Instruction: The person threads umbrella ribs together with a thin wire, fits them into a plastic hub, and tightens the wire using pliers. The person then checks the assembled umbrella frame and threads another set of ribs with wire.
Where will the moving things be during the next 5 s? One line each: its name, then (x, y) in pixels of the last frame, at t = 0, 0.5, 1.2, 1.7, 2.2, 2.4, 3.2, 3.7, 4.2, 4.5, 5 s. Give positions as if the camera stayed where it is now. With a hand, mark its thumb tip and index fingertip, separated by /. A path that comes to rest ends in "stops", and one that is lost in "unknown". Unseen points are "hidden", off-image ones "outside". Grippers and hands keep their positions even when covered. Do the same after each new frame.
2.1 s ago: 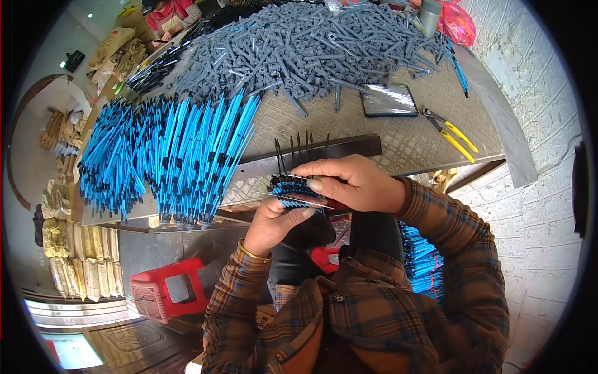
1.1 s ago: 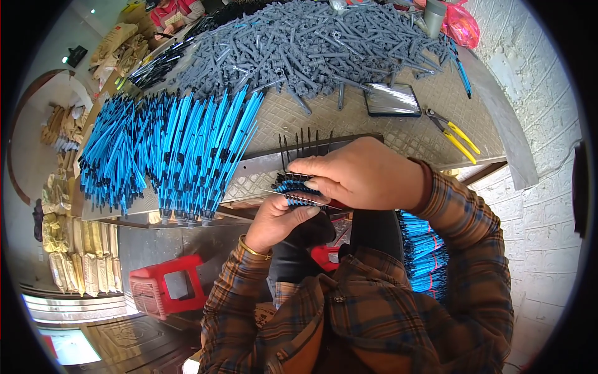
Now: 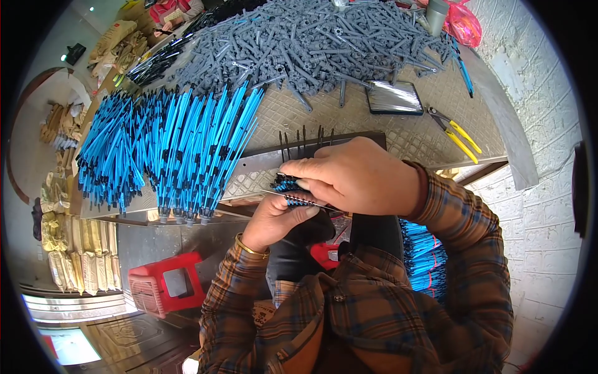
bundle of blue and black umbrella ribs: (293, 189) (292, 188) (297, 189) (292, 187) (293, 194) (293, 195) (291, 192) (290, 197) (294, 199) stops
thin metal wire: (287, 176) (287, 176) (290, 173) (284, 169) (285, 183) (285, 184) (283, 178) (283, 187) (289, 189) stops
left hand: (313, 214)/(319, 202) (314, 214)/(322, 202) (307, 212)/(316, 199) (304, 206)/(305, 195) (302, 215)/(305, 205) (300, 216)/(305, 205) (302, 214)/(299, 206) (298, 217)/(301, 210) (300, 218)/(306, 210) (298, 219)/(303, 212) (301, 221)/(305, 215)
right hand: (313, 186)/(294, 171) (306, 187)/(285, 171) (313, 177)/(293, 171) (307, 174)/(284, 169) (309, 188)/(279, 181) (309, 190)/(278, 181) (306, 186)/(277, 176) (306, 191)/(276, 183) (309, 194)/(283, 187) (312, 200)/(283, 192) (307, 197)/(284, 191)

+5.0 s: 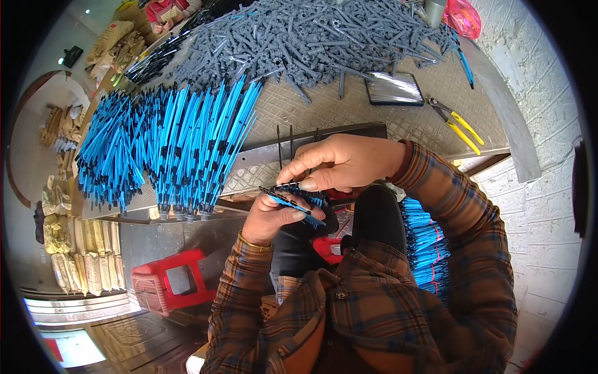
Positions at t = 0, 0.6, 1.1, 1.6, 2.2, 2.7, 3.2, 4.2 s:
bundle of blue and black umbrella ribs: (293, 195) (296, 190) (294, 190) (293, 188) (291, 190) (289, 188) (289, 188) (305, 170)
thin metal wire: (288, 184) (288, 180) (286, 174) (286, 170) (281, 172) (281, 171) (280, 168) (301, 155)
left hand: (302, 215)/(305, 208) (311, 211)/(314, 202) (313, 206)/(315, 190) (314, 207)/(315, 186) (313, 207)/(317, 193) (310, 207)/(310, 199) (311, 207)/(310, 200) (318, 196)/(325, 187)
right hand: (307, 190)/(283, 184) (305, 190)/(283, 178) (300, 178)/(294, 167) (300, 174)/(292, 164) (295, 177)/(287, 168) (297, 175)/(284, 168) (291, 173)/(286, 165) (327, 157)/(329, 150)

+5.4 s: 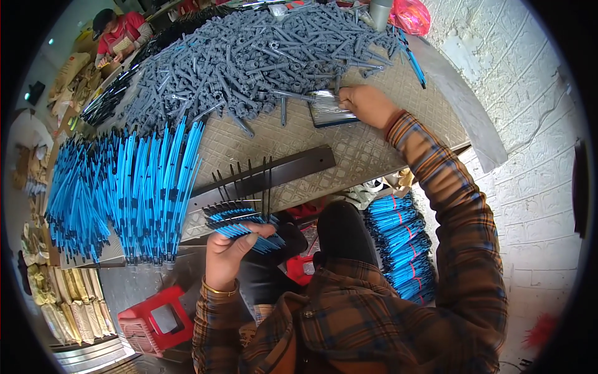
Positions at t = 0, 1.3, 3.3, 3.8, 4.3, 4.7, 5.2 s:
thin metal wire: hidden (265, 154) (248, 158) (246, 158) (238, 163) (228, 166) (217, 171)
right hand: (343, 105)/(347, 102) (294, 156)/(280, 151) (280, 152)/(269, 151) (278, 152)/(267, 151) (259, 159)/(252, 157) (246, 162)/(240, 161) (227, 169)/(223, 166)

